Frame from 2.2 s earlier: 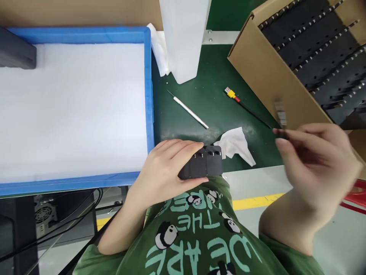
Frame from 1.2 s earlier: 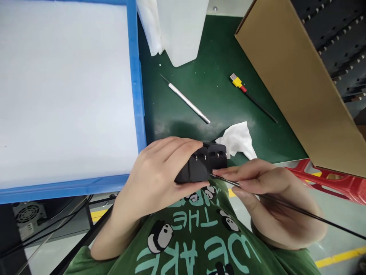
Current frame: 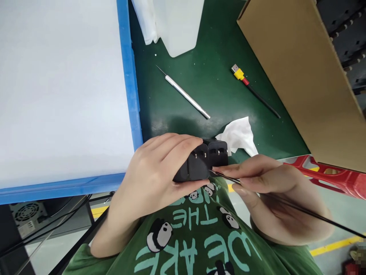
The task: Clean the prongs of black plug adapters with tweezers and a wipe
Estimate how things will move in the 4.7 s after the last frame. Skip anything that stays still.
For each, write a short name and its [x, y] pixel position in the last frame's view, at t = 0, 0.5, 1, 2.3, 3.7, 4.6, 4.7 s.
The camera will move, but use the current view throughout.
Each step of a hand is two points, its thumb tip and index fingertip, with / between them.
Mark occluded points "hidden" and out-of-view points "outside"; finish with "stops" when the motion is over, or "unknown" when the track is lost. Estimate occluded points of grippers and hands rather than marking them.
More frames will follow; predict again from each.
black tweezers: [280, 199] [287, 203] [294, 205] [323, 181] [288, 204] [299, 187] [300, 187]
left hand: [209, 177]/[209, 147] [210, 179]/[208, 146] [209, 178]/[210, 145] [200, 174]/[209, 170] [200, 181]/[202, 183] [200, 177]/[208, 179] [200, 178]/[209, 179]
right hand: [235, 189]/[245, 196] [233, 189]/[243, 193] [236, 185]/[245, 192] [270, 173]/[302, 168] [230, 189]/[243, 192] [242, 182]/[263, 178] [242, 182]/[262, 177]

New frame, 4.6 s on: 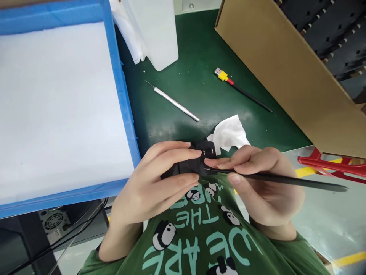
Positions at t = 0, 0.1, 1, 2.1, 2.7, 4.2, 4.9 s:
black tweezers: [274, 179] [276, 179] [274, 178] [259, 213] [258, 210] hidden [259, 216]
left hand: [191, 178]/[197, 179] [192, 178]/[198, 178] [193, 184]/[191, 186] [192, 179]/[199, 161] [192, 180]/[200, 162] [186, 178]/[190, 187] [187, 177]/[189, 180]
right hand: [229, 179]/[240, 173] [229, 179]/[239, 172] [229, 180]/[241, 174] [218, 193]/[220, 204] [217, 194]/[220, 203] unknown

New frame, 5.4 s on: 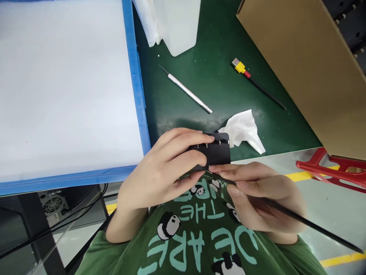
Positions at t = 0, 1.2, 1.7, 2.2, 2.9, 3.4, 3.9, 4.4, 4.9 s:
black tweezers: [278, 207] hidden hidden hidden hidden hidden hidden hidden [287, 212]
left hand: [200, 167]/[202, 168] [198, 166]/[204, 176] [198, 169]/[202, 177] [204, 176]/[202, 179] [204, 176]/[203, 180] [205, 175]/[205, 180] [204, 176]/[204, 179] [204, 177]/[202, 182] [201, 169]/[210, 159]

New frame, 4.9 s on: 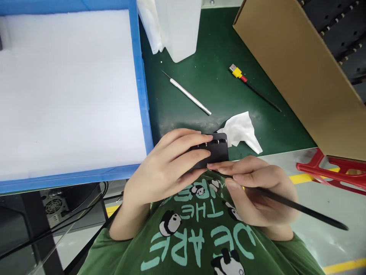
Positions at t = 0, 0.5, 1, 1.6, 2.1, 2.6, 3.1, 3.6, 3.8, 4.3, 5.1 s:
black tweezers: [274, 197] [275, 198] [302, 192] [335, 171] [289, 140] [254, 120] stops
bunch of black plug adapters: [203, 151] [204, 151] [202, 152] [206, 152] [202, 149] [201, 152] [207, 141] hidden hidden [100, 121] hidden
white wipe: [241, 131] [241, 131] [241, 131] [241, 131] [241, 131] [241, 131] [241, 131] [223, 133] [219, 129] [206, 36] [219, 107]
left hand: [201, 167]/[209, 157] [202, 167]/[211, 159] [203, 176]/[196, 178] [213, 167]/[212, 122] [206, 169]/[193, 108] [218, 177]/[191, 117] [228, 165]/[220, 135] unknown
right hand: [227, 183]/[235, 184] [225, 184]/[232, 184] [259, 180]/[280, 179] [284, 161]/[312, 159] [267, 134]/[272, 124] [272, 129]/[278, 109] [285, 142]/[300, 121] [233, 143]/[233, 124] [231, 133]/[223, 123] unknown

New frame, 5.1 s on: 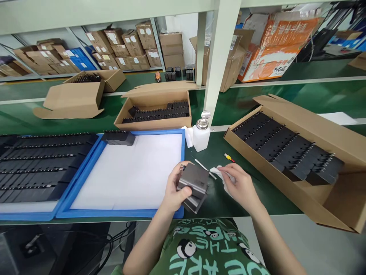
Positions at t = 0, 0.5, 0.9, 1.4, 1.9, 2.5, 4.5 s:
bunch of black plug adapters: [193, 186] [217, 195] [245, 186] [333, 181] [310, 179] [316, 184] hidden
left hand: [188, 187]/[193, 168] [231, 224]/[217, 170] [257, 209]/[240, 157] [355, 183]/[324, 165] [337, 165]/[304, 161] [326, 165]/[307, 166] [115, 138]/[110, 130]
right hand: [225, 170]/[219, 169] [258, 192]/[233, 167] [254, 206]/[256, 172] [337, 197]/[339, 179] [310, 186]/[314, 177] [325, 198]/[327, 191] [180, 183]/[171, 160]

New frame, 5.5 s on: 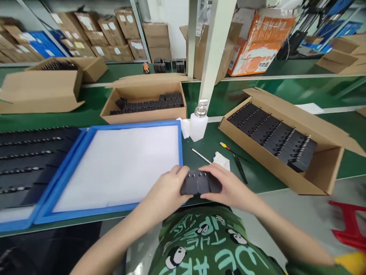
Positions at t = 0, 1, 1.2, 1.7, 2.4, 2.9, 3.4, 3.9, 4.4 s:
black tweezers: [240, 169] [240, 169] [240, 169] [240, 169] [260, 163] [246, 181] [245, 191] stops
bunch of black plug adapters: [200, 183] [216, 186] stops
left hand: [186, 191]/[189, 175] [212, 195]/[211, 175] [213, 197]/[211, 176] [213, 195]/[211, 174] [214, 195]/[210, 177] stops
right hand: [203, 192]/[199, 169] [240, 162]/[241, 154] [234, 158]/[233, 152] [228, 156]/[233, 158] [257, 166]/[252, 161] [240, 184]/[235, 178] [230, 194]/[230, 185] stops

